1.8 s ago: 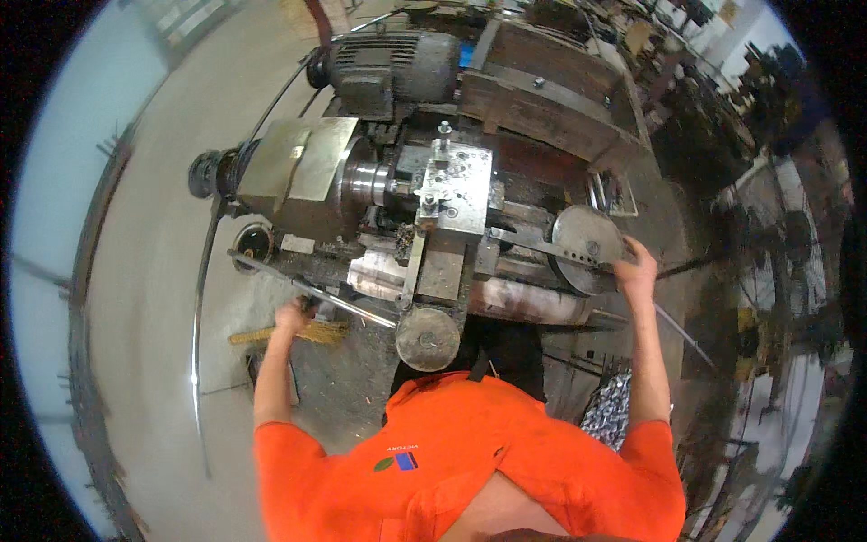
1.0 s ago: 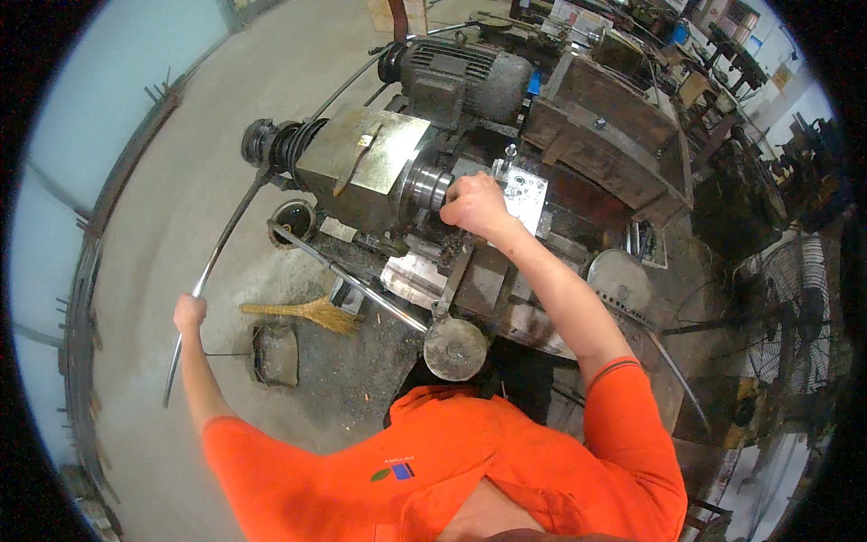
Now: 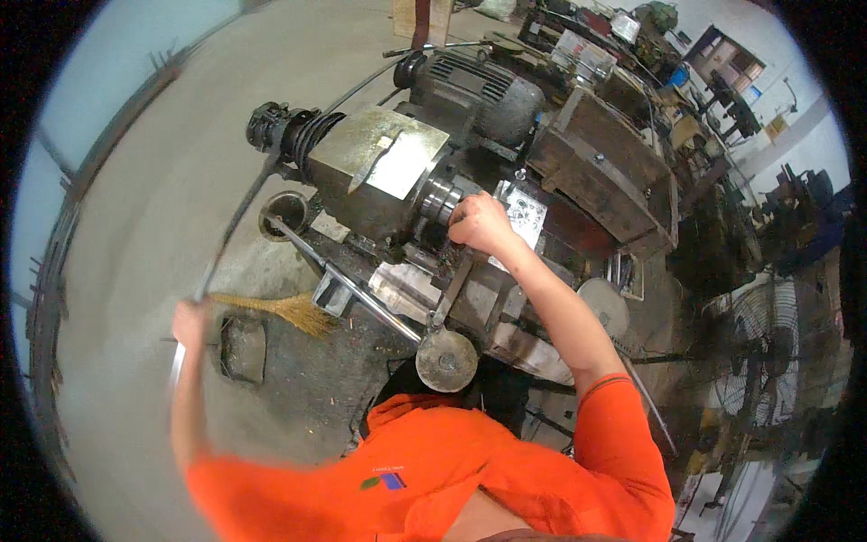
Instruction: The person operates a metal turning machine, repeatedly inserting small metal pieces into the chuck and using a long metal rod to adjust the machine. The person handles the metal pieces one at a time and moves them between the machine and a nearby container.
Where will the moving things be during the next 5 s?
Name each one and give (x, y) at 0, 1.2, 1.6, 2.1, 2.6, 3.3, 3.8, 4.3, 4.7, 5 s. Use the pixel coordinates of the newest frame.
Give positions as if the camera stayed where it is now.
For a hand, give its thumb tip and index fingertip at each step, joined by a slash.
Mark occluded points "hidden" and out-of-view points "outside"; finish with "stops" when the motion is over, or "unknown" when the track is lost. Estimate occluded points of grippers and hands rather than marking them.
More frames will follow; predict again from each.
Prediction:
long curved metal clamping lever: (233, 226) (254, 201) (245, 207) (236, 190) (232, 189) (234, 203) (255, 223) (252, 235) (251, 233) (226, 222)
small shiny metal piece: hidden hidden hidden hidden (598, 443) (650, 407) (487, 210) hidden hidden hidden
left hand: (208, 298)/(194, 306) (242, 287)/(237, 285) (245, 276)/(237, 272) (236, 261)/(232, 267) (228, 264)/(223, 265) (237, 269)/(231, 272) (239, 334)/(224, 327) (238, 333)/(227, 335) (233, 328)/(222, 333) (181, 302)/(177, 300)
right hand: (459, 230)/(459, 225) (578, 183)/(579, 170) (631, 195)/(634, 185) (629, 441)/(631, 435) (601, 444)/(601, 447) (651, 420)/(645, 409) (498, 247)/(483, 226) (459, 206)/(461, 206) (450, 195)/(452, 195) (456, 205)/(458, 201)

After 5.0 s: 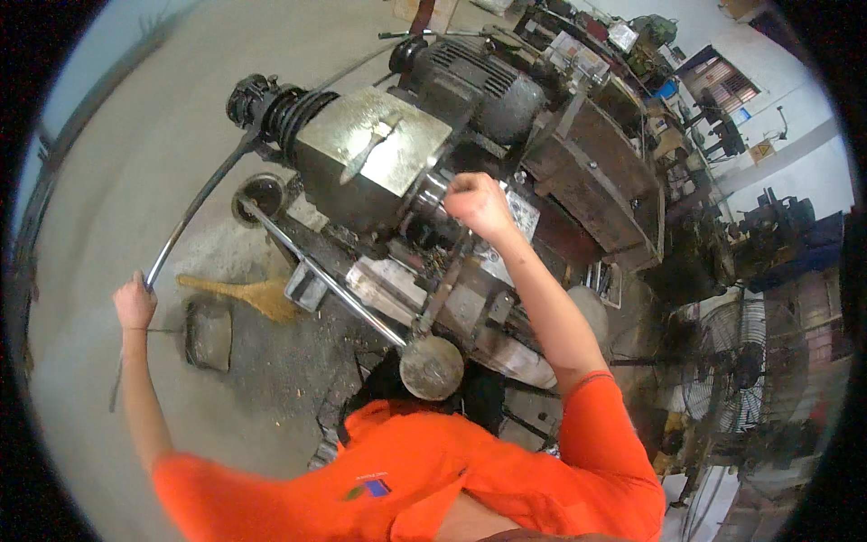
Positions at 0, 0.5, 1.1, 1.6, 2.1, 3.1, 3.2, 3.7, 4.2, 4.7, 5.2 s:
long curved metal clamping lever: (199, 201) (208, 184) (203, 181) (203, 181) (203, 181) (203, 181) (203, 181) (203, 181) (203, 181) (204, 191) (211, 181)
steel feed lever with large disc: (629, 400) (629, 400) (619, 389) (601, 380) (571, 398) (595, 385) (602, 378) stops
sliding steel tool block: (518, 224) (518, 224) (518, 224) (518, 224) (506, 233) (509, 233) (497, 231) (516, 236) stops
left hand: (148, 288)/(144, 285) (158, 257)/(155, 252) (246, 253)/(239, 250) (285, 275)/(279, 267) (283, 221)/(281, 236) (293, 222)/(292, 234) (286, 222)/(287, 236) (299, 283)/(282, 279) (292, 284)/(281, 280) (170, 274)/(157, 270) (186, 279)/(172, 283)
right hand: (452, 204)/(453, 199) (540, 246)/(537, 233) (602, 379)/(615, 366) (604, 408)/(612, 401) (549, 442)/(561, 439) (597, 415)/(607, 407) (603, 398)/(618, 387) (570, 410)/(585, 398) (585, 351)/(593, 332) (451, 219)/(457, 214) (442, 228)/(445, 217)

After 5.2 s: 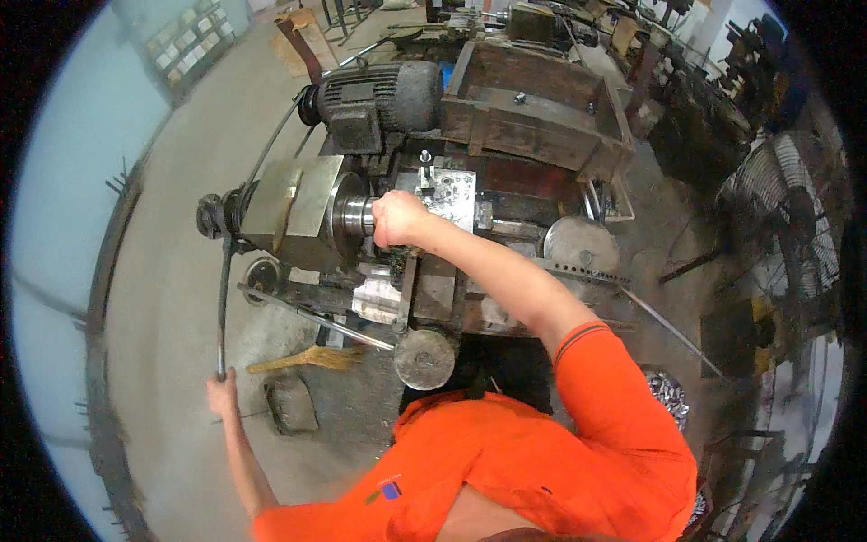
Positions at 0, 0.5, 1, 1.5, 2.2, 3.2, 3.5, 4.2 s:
long curved metal clamping lever: (224, 291) (236, 293) (229, 289) (225, 277) (237, 289) (240, 308) (241, 307) (227, 308)
small shiny metal piece: hidden hidden hidden (655, 375) hidden (403, 210) hidden hidden
left hand: (233, 371)/(225, 379) (253, 359)/(247, 360) (246, 345)/(244, 348) (245, 342)/(243, 342) (249, 345)/(247, 346) (262, 389)/(249, 389) (260, 394)/(251, 398) (219, 393)/(214, 392)
right hand: (388, 240)/(389, 228) (416, 203)/(422, 196) (507, 183)/(506, 160) (652, 383)/(656, 378) (648, 372)/(654, 372) (407, 227)/(406, 221) (397, 224)/(398, 219) (390, 207)/(399, 210)

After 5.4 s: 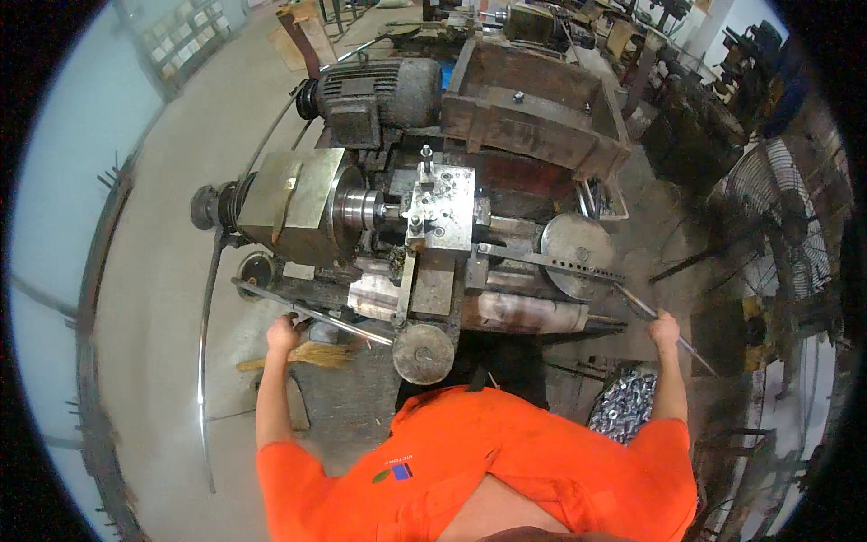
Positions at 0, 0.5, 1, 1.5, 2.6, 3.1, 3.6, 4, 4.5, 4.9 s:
long curved metal clamping lever: (209, 285) (209, 285) (209, 285) (209, 285) (209, 285) (215, 295) (214, 281) (213, 284) (236, 296) (232, 287)
steel feed lever with large disc: (631, 297) (604, 328) (595, 325) (632, 300) stops
small shiny metal piece: (390, 211) (390, 211) (390, 211) (390, 211) (390, 211) hidden hidden hidden hidden (516, 102)
left hand: (300, 322)/(293, 317) (280, 287)/(282, 292) (278, 289)/(279, 291) (283, 287)/(287, 294) (319, 336)/(307, 328) (210, 359)/(202, 369) (223, 359)/(212, 368) (205, 359)/(201, 370) (252, 368)/(243, 378) (250, 346)/(247, 348)
right hand: (650, 323)/(656, 311) (608, 386)/(621, 376) (585, 392)/(600, 380) (654, 326)/(664, 310) (571, 295)/(570, 278) (392, 228)/(398, 218) (383, 236)/(387, 223) (389, 236)/(392, 225) (396, 227)/(403, 216) (515, 130)/(511, 120)

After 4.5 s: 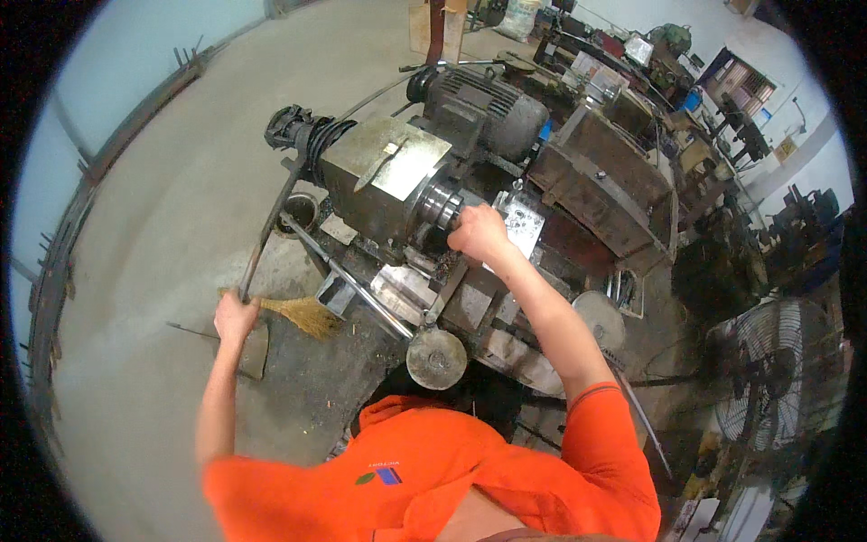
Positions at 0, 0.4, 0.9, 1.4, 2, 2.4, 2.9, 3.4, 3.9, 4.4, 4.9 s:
long curved metal clamping lever: (271, 224) (273, 214) (248, 205) (255, 197) (256, 193) (252, 194) (270, 219) (272, 225) (267, 234) (251, 224) (252, 193)
small shiny metal piece: hidden hidden hidden hidden hidden hidden (646, 430) (506, 218) (493, 219) (481, 220) (470, 221)
left hand: (256, 299)/(241, 303) (265, 277)/(259, 277) (246, 257)/(244, 255) (247, 253)/(246, 252) (242, 253)/(244, 252) (239, 255)/(238, 255) (262, 268)/(261, 268) (253, 310)/(241, 305) (244, 323)/(232, 327) (206, 300)/(200, 298) (223, 238)/(219, 229)
right hand: (462, 238)/(471, 232) (597, 205)/(597, 196) (650, 337)/(655, 319) (604, 463)/(609, 468) (600, 469)/(600, 471) (597, 463)/(599, 465) (654, 427)/(653, 417) (519, 252)/(510, 238) (458, 219)/(465, 216) (472, 215)/(472, 215) (501, 243)/(501, 230)

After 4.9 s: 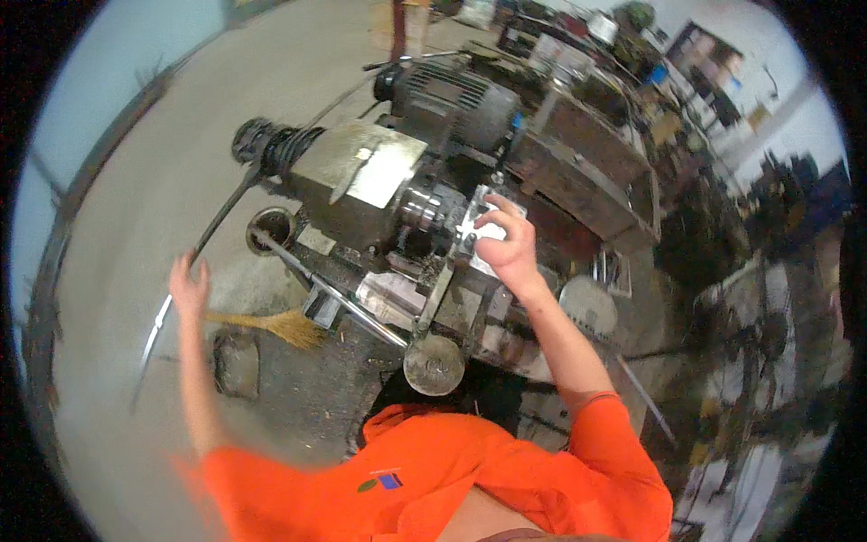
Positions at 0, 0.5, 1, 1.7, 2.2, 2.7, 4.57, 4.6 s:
long curved metal clamping lever: (221, 217) (224, 227) (224, 227) (224, 227) (224, 227) (224, 227) (217, 237) (219, 241)
steel feed lever with large disc: (625, 369) (638, 373) (601, 377) (592, 379) (628, 363) (635, 361) stops
left hand: (198, 268)/(192, 259) (297, 306)/(296, 298) (288, 253)/(288, 259) (292, 253)/(293, 259) (289, 255)/(293, 264) (321, 307)/(310, 307) (184, 316)/(185, 333) (188, 318)/(190, 336)
right hand: (484, 239)/(483, 227) (620, 363)/(628, 346) (593, 428)/(607, 422) (557, 439)/(569, 436) (626, 382)/(645, 368) (570, 398)/(578, 387) (434, 242)/(435, 233) (434, 241)/(436, 232)

